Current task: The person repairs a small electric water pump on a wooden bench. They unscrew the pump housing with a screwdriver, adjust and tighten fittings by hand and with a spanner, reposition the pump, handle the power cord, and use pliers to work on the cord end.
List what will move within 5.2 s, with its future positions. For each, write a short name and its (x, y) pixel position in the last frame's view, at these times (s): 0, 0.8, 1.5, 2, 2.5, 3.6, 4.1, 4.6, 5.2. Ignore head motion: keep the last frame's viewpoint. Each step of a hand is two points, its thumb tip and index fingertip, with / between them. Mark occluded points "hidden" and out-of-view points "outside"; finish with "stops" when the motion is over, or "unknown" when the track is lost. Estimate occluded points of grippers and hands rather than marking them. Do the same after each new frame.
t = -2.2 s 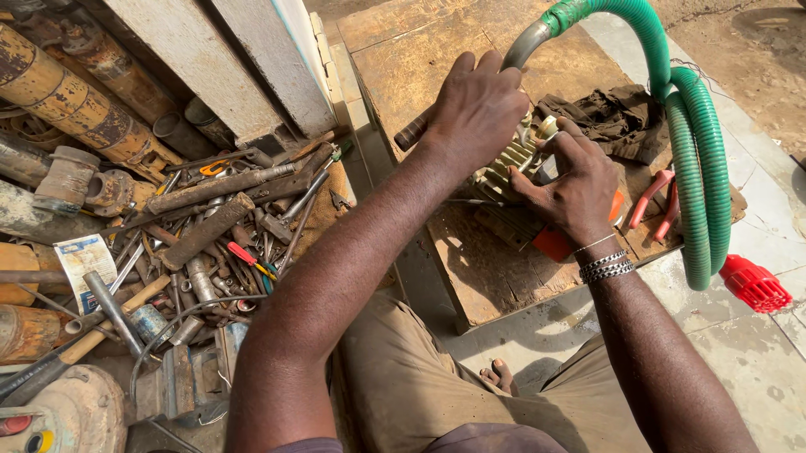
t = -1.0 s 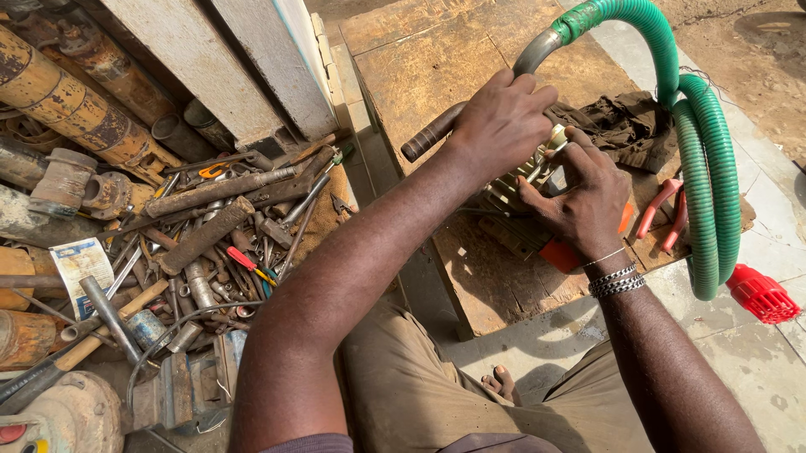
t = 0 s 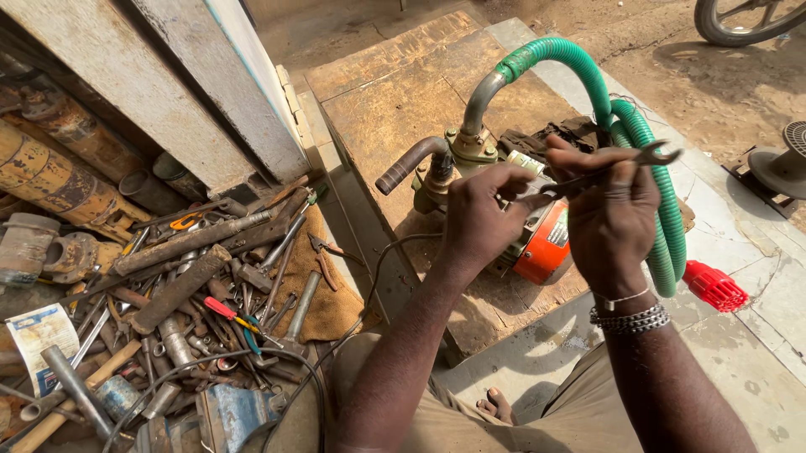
green and orange electric water pump: (510, 214) (513, 213) (499, 217) (476, 229) (477, 225) (481, 232) (481, 234) (487, 226) (488, 229)
open-ended steel spanner: (604, 172) (571, 197) hidden hidden hidden hidden hidden (483, 156) hidden
left hand: (527, 192)/(523, 178) (493, 200)/(496, 194) (430, 158)/(422, 132) (429, 153)/(413, 131) (428, 161)/(412, 131) stops
right hand: (631, 164)/(600, 155) (571, 204)/(568, 200) (494, 172)/(466, 161) (499, 184)/(503, 173) (465, 189)/(449, 176) (459, 185)/(451, 161) (463, 185)/(455, 167) (480, 150)/(470, 118) (450, 158)/(450, 141)

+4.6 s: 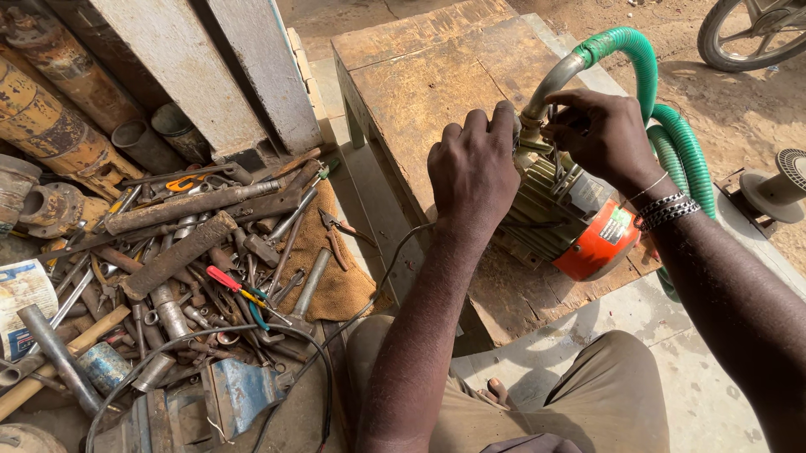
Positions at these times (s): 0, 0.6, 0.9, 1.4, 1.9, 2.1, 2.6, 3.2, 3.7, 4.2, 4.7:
green and orange electric water pump: (557, 214) (558, 217) (559, 215) (558, 218) (556, 220) (558, 220) (557, 221) (564, 206) (572, 190) (570, 209) (565, 209)
open-ended steel spanner: (554, 141) hidden hidden hidden hidden hidden hidden (569, 136) (551, 235) hidden hidden
left hand: (506, 139)/(499, 111) (506, 139)/(500, 108) (507, 139)/(499, 105) (506, 140)/(498, 106) (508, 139)/(499, 105) (507, 139)/(499, 105) (507, 142)/(499, 106) (509, 135)/(500, 108) (549, 258)/(563, 235) (554, 125)/(548, 108) (556, 123)/(542, 103)
right hand: (551, 135)/(548, 99) (515, 140)/(517, 123) (527, 148)/(523, 112) (536, 154)/(534, 120) (538, 165)/(526, 124) (539, 166)/(528, 128) (541, 157)/(529, 116) (595, 122)/(604, 119) (549, 270)/(561, 264) (623, 158)/(622, 145) (603, 170)/(602, 164)

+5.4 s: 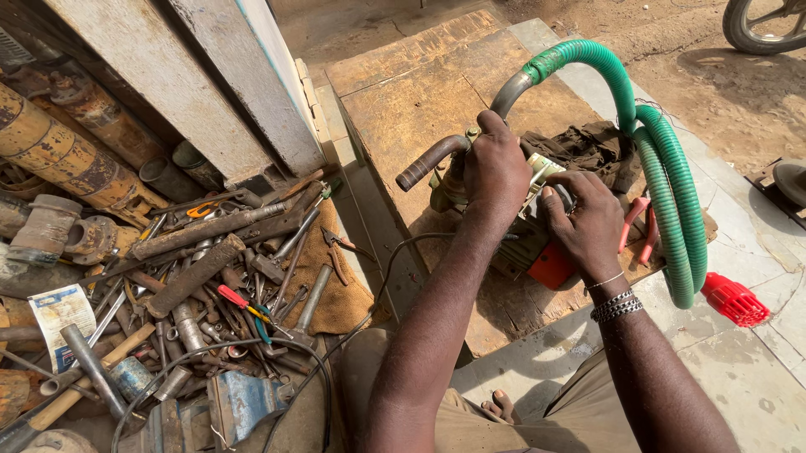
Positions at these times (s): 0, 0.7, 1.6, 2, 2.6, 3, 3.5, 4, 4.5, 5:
green and orange electric water pump: (531, 224) (530, 219) (534, 222) (529, 218) (517, 211) (519, 212) (517, 219) (515, 221) stops
open-ended steel spanner: hidden hidden hidden hidden (510, 169) (508, 173) (510, 174) (502, 158) stops
left hand: (515, 148)/(494, 128) (507, 157)/(488, 140) (501, 149)/(482, 140) (500, 149)/(478, 127) (496, 147)/(501, 133) (484, 167)/(483, 139) (492, 148)/(486, 138) (490, 159)/(524, 114) (491, 155)/(518, 120) (495, 151)/(517, 118)
right hand: (547, 190)/(552, 181) (548, 208)/(556, 180) (541, 221)/(558, 179) (527, 247)/(559, 179) (531, 243)/(560, 180) (530, 241)/(558, 178) (520, 191)/(552, 136) (496, 176)/(512, 143) (495, 170)/(515, 151) (493, 166)/(518, 153)

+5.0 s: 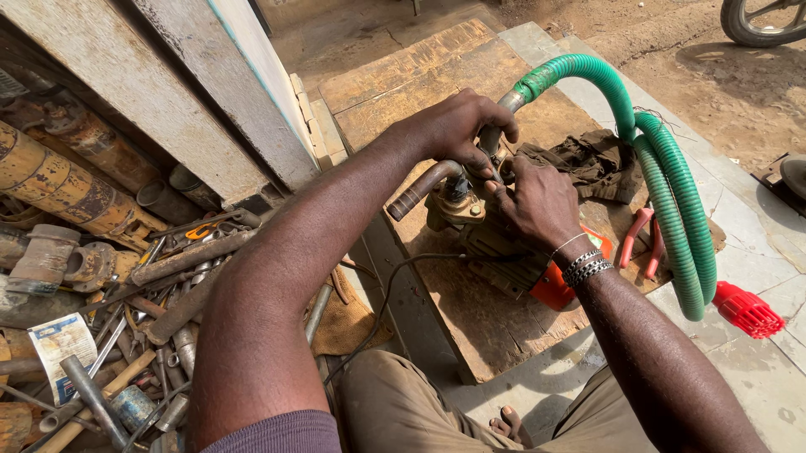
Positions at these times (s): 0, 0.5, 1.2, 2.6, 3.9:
green and orange electric water pump: (510, 242) (506, 232) (513, 246) (514, 243) (499, 228)
left hand: (490, 173)/(511, 139) (487, 175)/(509, 140) (485, 163)/(503, 123) (378, 255)/(376, 244) (272, 330)/(239, 326)
right hand: (489, 187)/(514, 172) (498, 186)/(508, 160) (488, 180)/(506, 143) (490, 171)/(503, 179) (662, 334)/(662, 331)

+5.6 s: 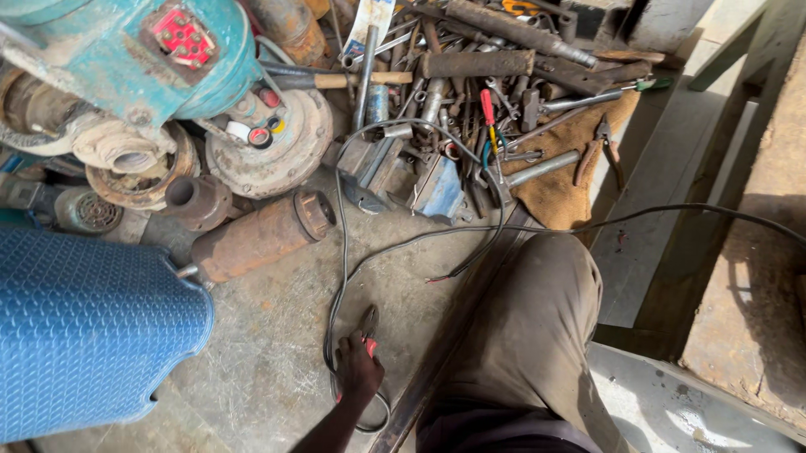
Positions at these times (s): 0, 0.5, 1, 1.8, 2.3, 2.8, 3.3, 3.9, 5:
red-handled pliers: (366, 340) (377, 325) (369, 314) stops
black power cord: (529, 230) (529, 230) (529, 230) (536, 221) (595, 160) (649, 123) (722, 60) (671, 58) (679, 61)
left hand: (375, 356)/(362, 333) (392, 310)/(366, 308) (360, 285)/(325, 276) (378, 197)/(385, 184) (520, 163)/(524, 156) (621, 149)/(615, 142) outside outside outside

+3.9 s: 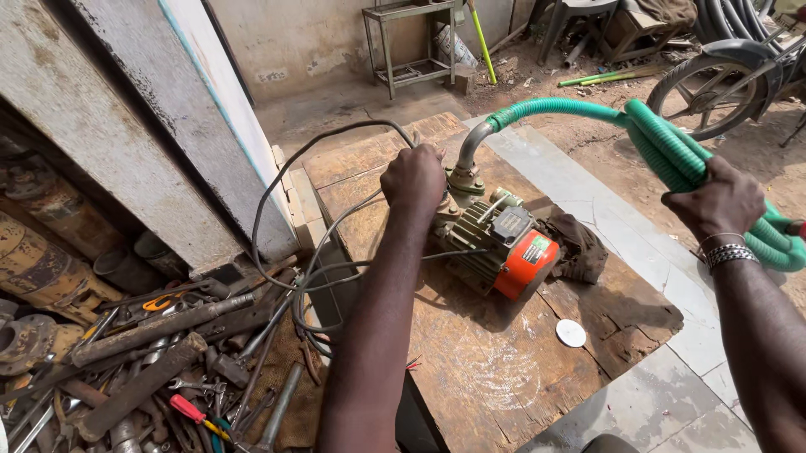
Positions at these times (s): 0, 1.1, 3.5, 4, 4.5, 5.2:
green and orange electric water pump: (494, 242) (482, 226) hidden (467, 228) stops
green ribbed hose with red strainer: (680, 157) (480, 119) hidden hidden hidden hidden
black power cord: (302, 252) (307, 252) (373, 303) stops
dark brown rag: (576, 247) hidden outside outside stops
left hand: (436, 160)/(429, 164) (450, 211)/(427, 195) outside outside (361, 443)/(349, 429) outside
right hand: (660, 192)/(690, 174) (438, 159)/(437, 156) unknown

